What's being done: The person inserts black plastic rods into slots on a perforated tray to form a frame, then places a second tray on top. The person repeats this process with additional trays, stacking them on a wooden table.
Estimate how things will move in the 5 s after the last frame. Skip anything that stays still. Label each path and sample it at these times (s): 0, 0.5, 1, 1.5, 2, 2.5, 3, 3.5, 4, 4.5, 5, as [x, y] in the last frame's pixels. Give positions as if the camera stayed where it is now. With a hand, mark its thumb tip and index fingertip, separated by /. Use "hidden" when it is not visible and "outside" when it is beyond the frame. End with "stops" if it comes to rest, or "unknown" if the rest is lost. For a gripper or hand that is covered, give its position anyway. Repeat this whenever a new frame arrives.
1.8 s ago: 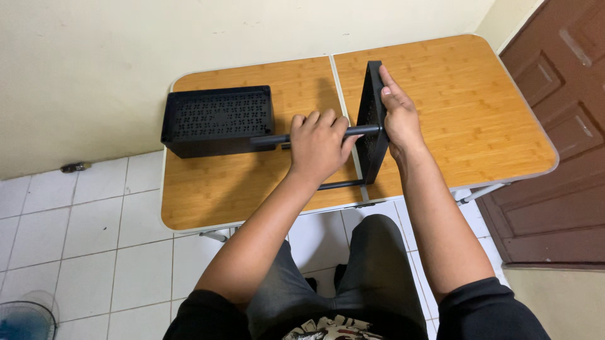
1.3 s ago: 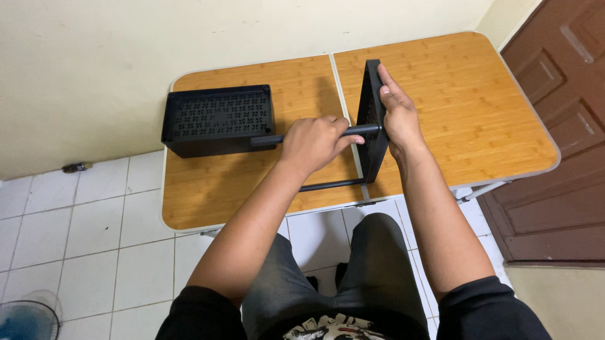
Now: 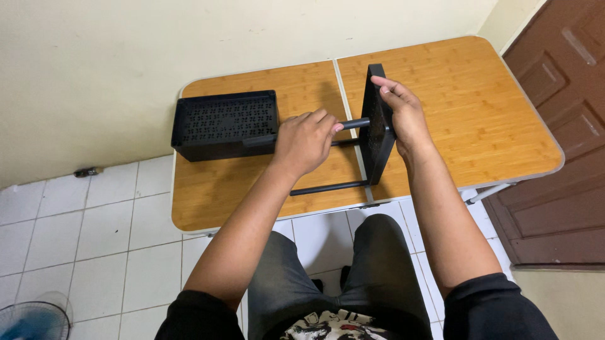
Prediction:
black plastic rod: [306, 132] [300, 131] [290, 138] [290, 131] [244, 142] [200, 146] [208, 139] [218, 130] [221, 129] [228, 133] [228, 133]
left hand: [341, 125]/[328, 130] [329, 125]/[330, 121] [328, 133]/[330, 119] [277, 138]/[247, 139] [194, 148]/[188, 135] [150, 152]/[142, 137] [164, 144]/[161, 136] [191, 145]/[180, 131] [201, 142]/[187, 130] [203, 142]/[189, 128] [223, 135]/[205, 113]
right hand: [383, 89]/[373, 80] [382, 89]/[378, 78] [345, 129]/[340, 113] [352, 117]/[359, 103] [314, 127]/[311, 114] [280, 134]/[273, 120] [268, 138]/[264, 130] [267, 132]/[263, 124] [265, 129]/[264, 126] [267, 128]/[265, 116] [279, 122]/[280, 103]

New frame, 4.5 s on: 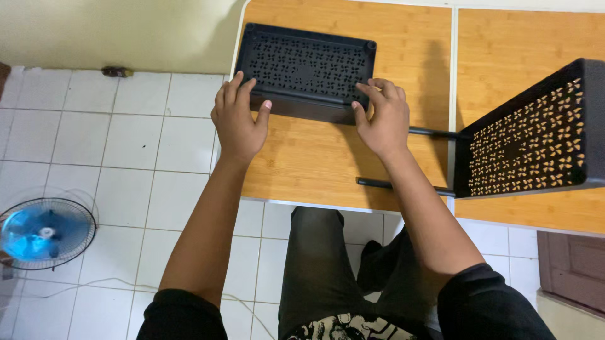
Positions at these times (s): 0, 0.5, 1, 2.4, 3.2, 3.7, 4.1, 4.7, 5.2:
black perforated tray: [529, 140] [529, 140] [529, 140] [526, 128] [526, 132] [500, 145] [484, 135] stops
black plastic rod: [388, 184] [388, 184] [388, 184] [405, 187] [413, 184] [413, 179] [405, 183] [408, 183] [397, 174]
left hand: [267, 105]/[252, 81] [310, 114]/[294, 78] [382, 148]/[375, 109] [410, 206]/[426, 196] [425, 208]/[447, 197] [430, 209]/[454, 193] [458, 213]/[467, 197] [465, 215]/[472, 199] [421, 197]/[429, 195]
right hand: [357, 105]/[360, 88] [403, 117]/[417, 90] [550, 181]/[590, 161] [489, 205]/[508, 190] [519, 192]/[527, 182] [530, 167]/[538, 147] [505, 144]/[516, 120] [510, 142]/[509, 123] [516, 143]/[513, 125]

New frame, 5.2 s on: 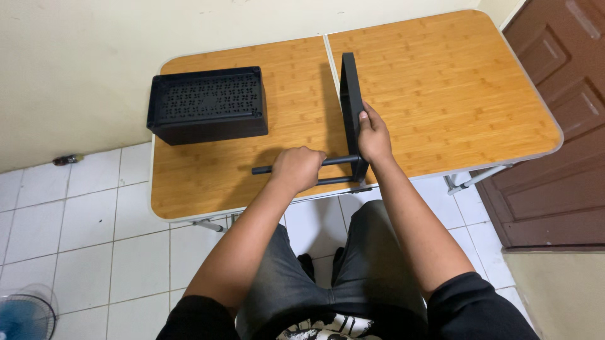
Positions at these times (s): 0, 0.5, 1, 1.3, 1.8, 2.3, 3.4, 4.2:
left hand: [309, 170]/[316, 167] [311, 168]/[316, 166] [321, 167]/[324, 160] [319, 167]/[325, 163] [321, 164]/[326, 163] [328, 172]/[330, 160] [326, 165]/[329, 163] [340, 164]/[328, 161]

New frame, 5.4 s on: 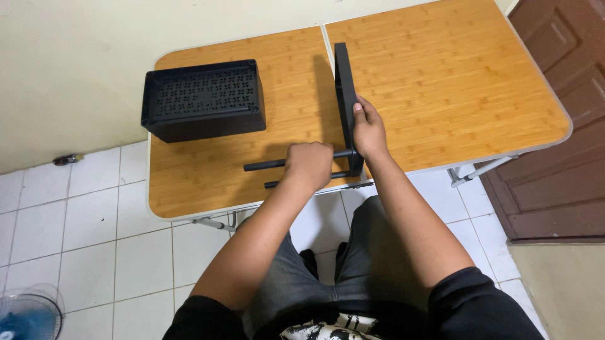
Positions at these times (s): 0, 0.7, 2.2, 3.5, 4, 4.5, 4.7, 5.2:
left hand: [320, 165]/[323, 160] [331, 166]/[332, 161] [311, 162]/[314, 161] [335, 169]/[331, 155] [325, 163]/[329, 159] [327, 167]/[330, 163] [328, 164]/[330, 162] [334, 169]/[334, 154]

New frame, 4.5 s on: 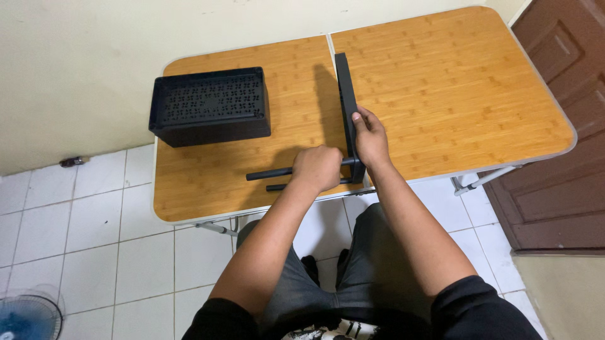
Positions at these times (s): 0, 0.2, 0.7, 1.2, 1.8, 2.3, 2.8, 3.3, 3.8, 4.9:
left hand: [330, 174]/[333, 169] [331, 171]/[333, 169] [338, 176]/[338, 161] [332, 173]/[336, 166] [335, 170]/[338, 168] [346, 170]/[346, 157] [336, 174]/[339, 170] [337, 173]/[339, 171] [346, 177]/[343, 158] [337, 172]/[340, 170]

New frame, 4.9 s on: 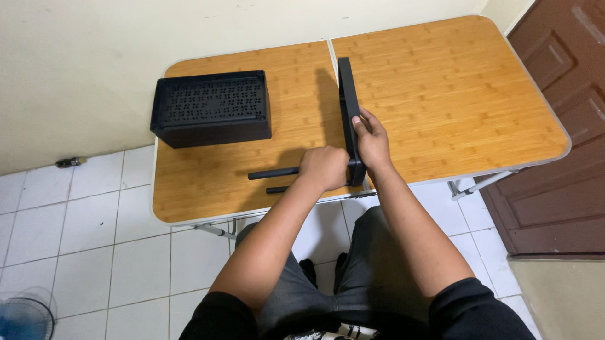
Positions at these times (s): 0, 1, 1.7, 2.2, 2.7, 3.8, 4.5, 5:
left hand: [336, 173]/[339, 171] [325, 174]/[327, 164] [327, 175]/[328, 174] [325, 176]/[326, 174] [335, 175]/[334, 163] [332, 175]/[333, 171] [342, 175]/[339, 163] [338, 177]/[339, 172]

